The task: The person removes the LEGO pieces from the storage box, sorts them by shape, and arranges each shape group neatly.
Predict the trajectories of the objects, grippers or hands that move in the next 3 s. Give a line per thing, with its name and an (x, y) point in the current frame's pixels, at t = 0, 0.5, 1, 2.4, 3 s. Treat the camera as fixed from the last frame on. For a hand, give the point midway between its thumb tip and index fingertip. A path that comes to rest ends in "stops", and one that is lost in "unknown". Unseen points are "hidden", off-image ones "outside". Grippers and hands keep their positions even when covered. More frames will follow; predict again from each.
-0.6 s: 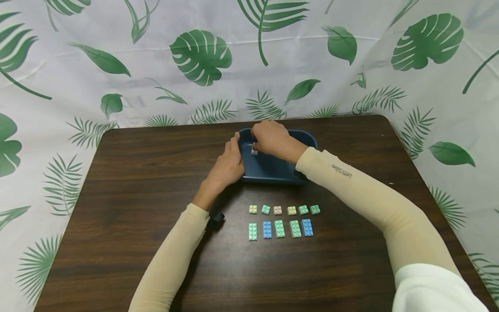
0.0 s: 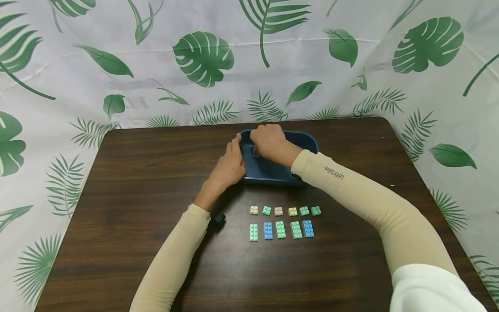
pale purple rectangular LEGO brick: (255, 152) (265, 153) (277, 155) (324, 228) (324, 228)
right hand: (258, 149) (263, 150) (276, 155) (324, 223) (323, 224)

